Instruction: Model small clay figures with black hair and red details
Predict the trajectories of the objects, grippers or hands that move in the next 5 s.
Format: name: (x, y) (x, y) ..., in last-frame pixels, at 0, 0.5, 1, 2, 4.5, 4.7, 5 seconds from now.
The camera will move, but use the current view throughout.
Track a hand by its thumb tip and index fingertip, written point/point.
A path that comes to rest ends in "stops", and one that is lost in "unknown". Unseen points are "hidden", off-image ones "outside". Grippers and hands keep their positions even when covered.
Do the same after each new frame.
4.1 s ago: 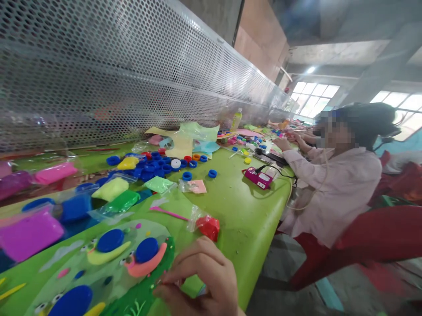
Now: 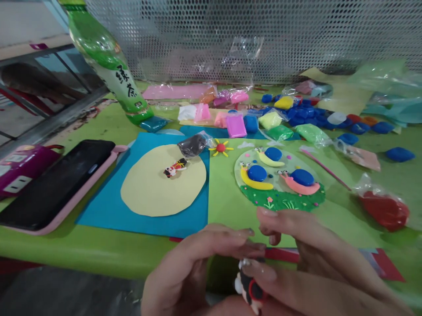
small clay doll head with black hair and red trim: (251, 288) (255, 288) (260, 292) (255, 248) (150, 190) stops
left hand: (251, 301)/(243, 241) (246, 313)/(232, 247) (249, 313)/(217, 240) (232, 244)/(234, 221) unknown

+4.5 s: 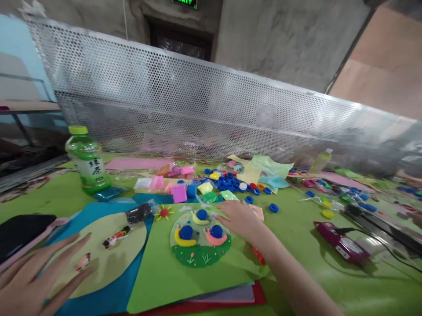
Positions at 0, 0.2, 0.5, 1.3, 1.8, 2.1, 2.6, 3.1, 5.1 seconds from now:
clear bag of black clay: (140, 213) (140, 213) (143, 212) (153, 208) (143, 205) (146, 206) (149, 214) (155, 222) (149, 193)
right hand: (214, 216)/(215, 209) (204, 219)/(204, 212) unknown

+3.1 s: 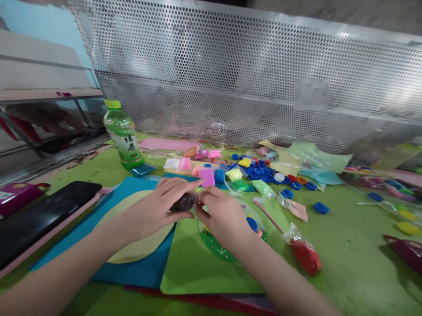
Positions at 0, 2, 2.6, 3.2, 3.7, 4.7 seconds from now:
clear bag of black clay: (185, 203) (178, 173) (178, 173) (176, 172) (195, 196) (187, 192)
left hand: (193, 210)/(202, 184) (148, 164)/(144, 159) (172, 180)/(172, 171) (182, 180)/(183, 168) (195, 203)/(203, 182) (186, 202)/(198, 177)
right hand: (190, 205)/(193, 202) (200, 200)/(204, 199) (200, 206)/(204, 206) (204, 195)/(205, 194) (207, 190)/(208, 190) (200, 192)/(203, 192)

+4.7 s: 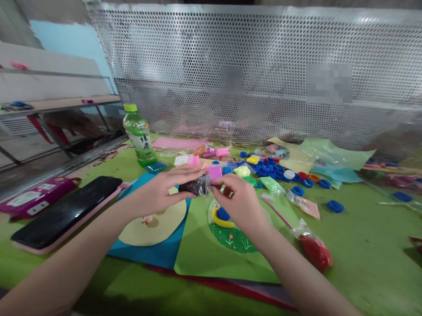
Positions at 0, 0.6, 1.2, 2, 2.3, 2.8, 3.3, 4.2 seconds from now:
small clay doll head with black hair and red trim: (148, 219) (148, 219) (148, 219) (148, 219) (148, 219) (148, 219) (148, 219) (164, 240)
clear bag of black clay: (196, 185) (205, 190) (176, 167) (170, 170) stops
small lump of black clay: hidden hidden (222, 170) (209, 193) (199, 205) (180, 228) (177, 219) hidden
left hand: (195, 194)/(206, 172) (194, 198)/(213, 182) (183, 168)/(184, 158) (209, 201)/(214, 185) (186, 208)/(212, 187) (173, 248)/(174, 219) (150, 229)/(137, 205) (163, 242)/(164, 231)
right hand: (208, 186)/(210, 186) (201, 193)/(203, 189) (225, 169)/(219, 170) (202, 190)/(196, 190) (188, 207)/(186, 211) (173, 229)/(181, 236) (180, 228)/(178, 231) (192, 239)/(184, 239)

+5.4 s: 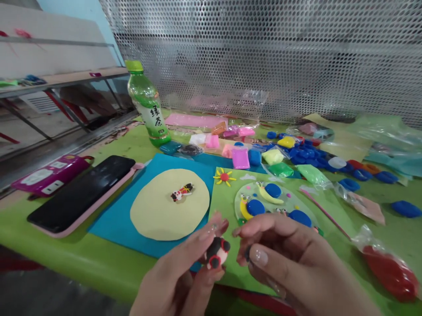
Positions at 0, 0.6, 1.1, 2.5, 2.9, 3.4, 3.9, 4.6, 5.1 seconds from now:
small clay doll head with black hair and red trim: hidden (200, 240) (199, 244) (206, 240) (195, 228) (207, 241) (209, 240) (228, 246) (234, 245)
small lump of black clay: (249, 254) (246, 238) hidden (243, 236) (233, 241) (238, 253) (251, 243) (238, 268) (241, 264)
right hand: (242, 245)/(244, 233) (243, 234)/(236, 227) (243, 226)/(256, 246) (237, 242)/(230, 222) (229, 242)/(223, 246) (226, 254)/(231, 235) (239, 251)/(234, 219) (218, 276)/(221, 229) (225, 267)/(228, 232)

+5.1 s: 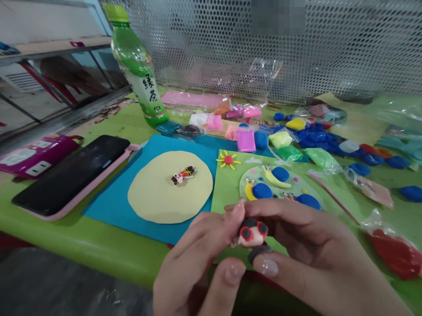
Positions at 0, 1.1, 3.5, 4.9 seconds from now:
small clay doll head with black hair and red trim: (253, 233) (271, 254) (270, 261) (269, 267)
small lump of black clay: (258, 254) (281, 274) (268, 277) (266, 284)
left hand: (243, 254)/(244, 210) (267, 285)/(259, 240) (268, 288)/(256, 239) (247, 272)/(254, 250)

